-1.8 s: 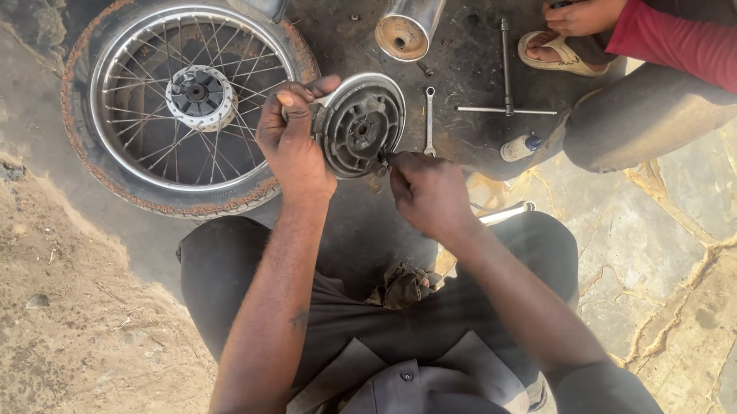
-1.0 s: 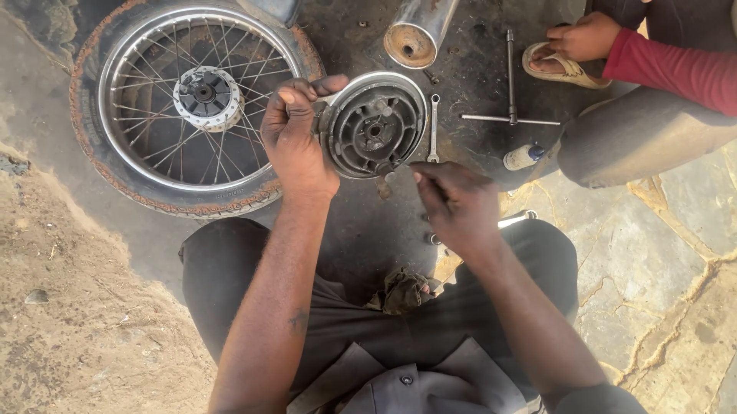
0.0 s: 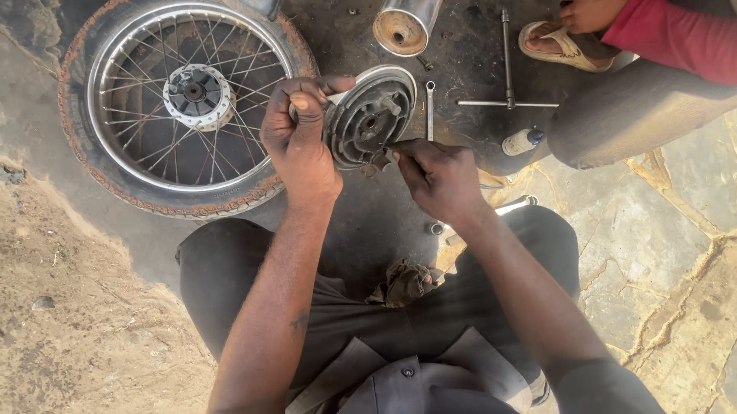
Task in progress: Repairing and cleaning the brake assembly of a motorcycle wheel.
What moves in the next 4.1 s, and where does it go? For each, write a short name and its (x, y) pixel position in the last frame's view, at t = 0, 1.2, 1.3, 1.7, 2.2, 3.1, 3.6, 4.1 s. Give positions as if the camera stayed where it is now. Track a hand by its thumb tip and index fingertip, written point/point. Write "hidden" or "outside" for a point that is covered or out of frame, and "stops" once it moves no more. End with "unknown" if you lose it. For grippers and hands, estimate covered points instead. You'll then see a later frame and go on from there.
round metal brake backing plate: (371, 118) (365, 124) (361, 129) (371, 132) (366, 146) (348, 125) (366, 128) (331, 125)
thin coiled wire cable: (489, 184) (503, 180) (502, 174) (499, 147) (493, 111) hidden hidden hidden
left hand: (300, 99)/(323, 101) (295, 104)/(316, 111) (289, 105)/(311, 107) (329, 104)/(341, 111) (323, 112)/(338, 119) (259, 95)/(284, 106) (263, 99)/(289, 107) (219, 106)/(250, 111)
right hand: (401, 156)/(399, 151) (417, 133)/(411, 122) (412, 140)/(405, 124) (414, 128)/(410, 125) (410, 137)/(397, 131) (415, 179)/(402, 156) (414, 169)/(404, 148) (399, 185)/(391, 153)

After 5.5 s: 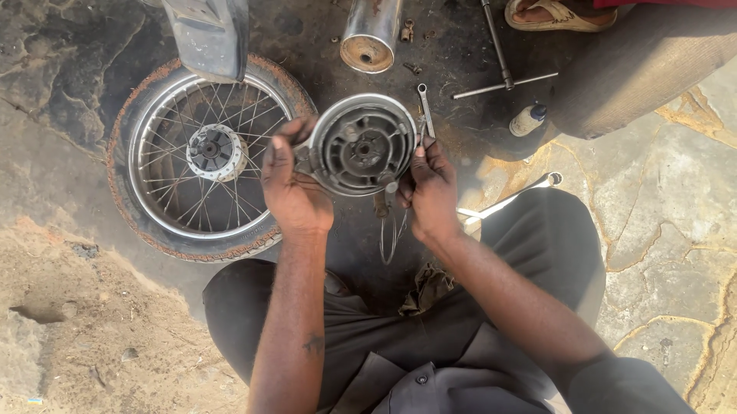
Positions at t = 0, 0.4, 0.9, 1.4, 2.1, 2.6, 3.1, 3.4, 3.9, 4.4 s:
round metal brake backing plate: (363, 146) (388, 154) (380, 149) (356, 139) (343, 138) (344, 137) (363, 144) (370, 141) (381, 146) (393, 159)
thin coiled wire cable: (393, 233) (422, 220) (464, 200) (516, 175) hidden hidden (569, 179) (509, 209) (444, 242) (547, 178)
left hand: (276, 143)/(296, 130) (390, 183)/(364, 186) (376, 173)/(368, 169) (356, 161)/(350, 151) (342, 166)/(334, 149) (344, 161)/(334, 142) (357, 164)/(349, 150) (362, 165)/(353, 155) (362, 172)/(354, 156) (369, 174)/(359, 161)
right hand: (419, 148)/(407, 147) (444, 118)/(430, 115) (451, 145)/(444, 124) (431, 163)/(419, 146) (422, 154)/(407, 130) (427, 169)/(408, 147) (451, 158)/(429, 144) (438, 174)/(422, 153) (426, 154)/(416, 147) (439, 172)/(427, 167)

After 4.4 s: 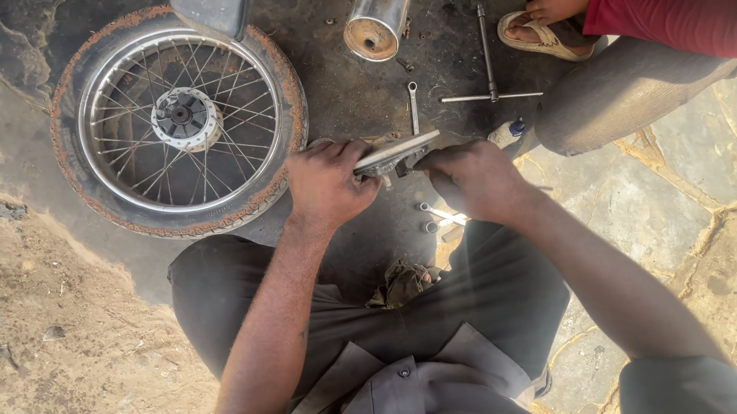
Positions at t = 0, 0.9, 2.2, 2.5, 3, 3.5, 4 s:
round metal brake backing plate: (396, 154) (379, 129) (376, 123) (375, 124) (376, 125) (367, 128) (339, 120)
thin coiled wire cable: (541, 189) (525, 168) hidden hidden hidden (519, 124) hidden
left hand: (370, 166)/(362, 151) (364, 152)/(350, 151) (365, 146)/(346, 150) (366, 150)/(346, 152) (366, 152)/(347, 153) (354, 149)/(334, 155) (332, 141)/(321, 129)
right hand: (439, 172)/(427, 166) (421, 147)/(414, 132) (399, 127)/(391, 120) (408, 122)/(401, 115) (416, 121)/(409, 113) (429, 135)/(414, 122) (439, 139)/(419, 124)

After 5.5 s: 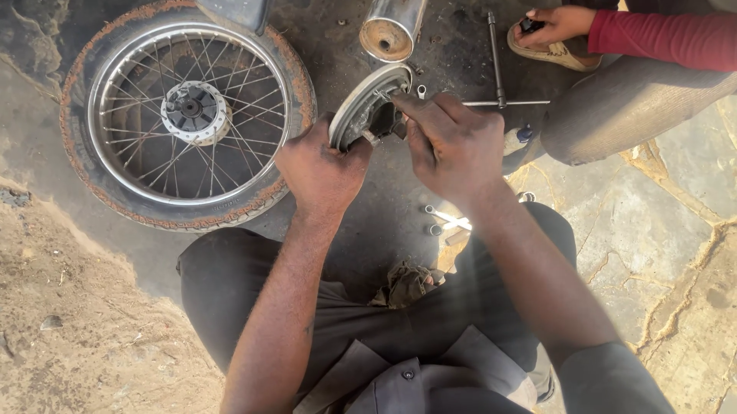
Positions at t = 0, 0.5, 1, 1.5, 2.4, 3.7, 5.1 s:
round metal brake backing plate: (371, 108) (359, 99) (366, 98) (378, 106) (339, 101) (440, 116) hidden
left hand: (356, 137)/(340, 143) (356, 111)/(349, 112) (359, 119)/(353, 125) (370, 125)/(358, 130) (315, 106)/(322, 105) (431, 176)/(391, 156) (378, 153)/(372, 107)
right hand: (411, 117)/(400, 100) (435, 127)/(432, 106) (390, 155)/(386, 146) (388, 151)/(382, 143) (406, 148)/(400, 129) (471, 116)/(433, 130) (408, 155)/(412, 161)

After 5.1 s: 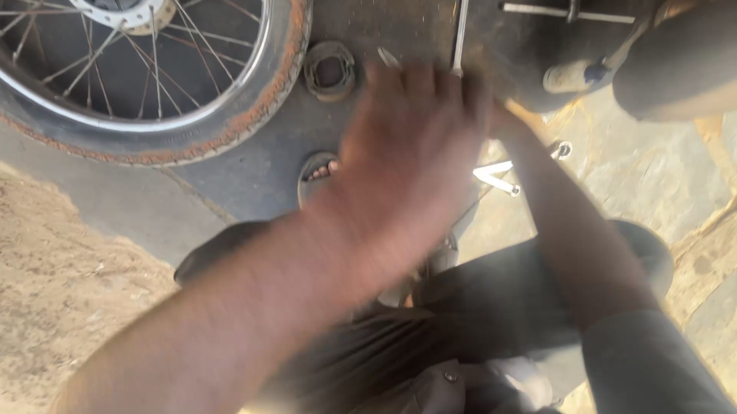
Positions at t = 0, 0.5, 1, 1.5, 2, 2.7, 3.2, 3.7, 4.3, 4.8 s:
round metal brake backing plate: hidden (437, 84) (417, 73) (392, 60) (406, 60) (355, 11) (361, 5) outside (350, 47) (379, 27)
thin coiled wire cable: (425, 239) (425, 239) (425, 239) (425, 239) (425, 239) (425, 239) (405, 61) (381, 79) outside hidden
dirty brown cloth rag: (404, 265) (404, 265) (407, 279) (423, 248) (547, 228) hidden hidden (437, 231) stops
right hand: (440, 107)/(442, 114) (530, 70)/(492, 133) (393, 265)/(381, 251) (456, 224)/(456, 192) (517, 204)/(551, 149) (601, 13)/outside outside (452, 191)/(430, 162) (417, 36)/(426, 2) (444, 68)/(450, 65)

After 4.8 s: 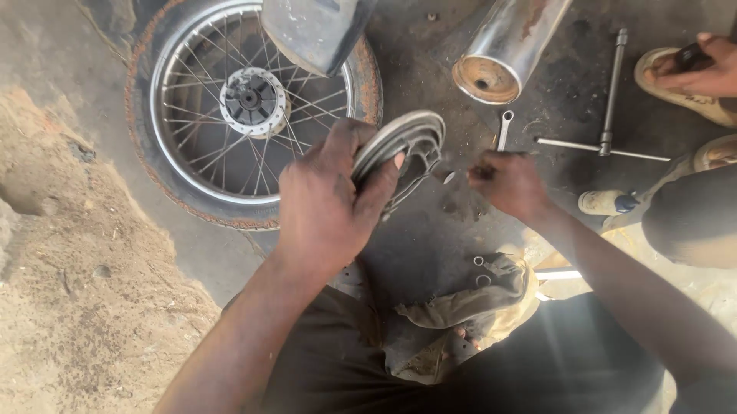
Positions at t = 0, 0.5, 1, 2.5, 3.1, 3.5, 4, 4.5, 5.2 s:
round metal brake backing plate: (398, 159) (408, 169) (432, 160) (451, 160) (448, 164) (454, 167) (452, 166) (448, 169) (459, 170)
thin coiled wire cable: hidden hidden hidden hidden (440, 297) (472, 333) (562, 328) hidden hidden
left hand: (394, 159)/(372, 145) (405, 142)/(386, 134) (411, 141)/(393, 137) (458, 157)/(431, 166) (456, 157)/(429, 163) (461, 164)/(435, 170) (455, 159)/(433, 165) (456, 163)/(430, 168) (461, 175)/(435, 170)
right hand: (473, 176)/(479, 175) (511, 224)/(482, 240) (452, 228)/(460, 214) (440, 226)/(440, 218) (436, 221)/(433, 217) (436, 225)/(434, 218) (433, 230)/(438, 220) (435, 228)/(435, 221) (429, 228)/(437, 222)

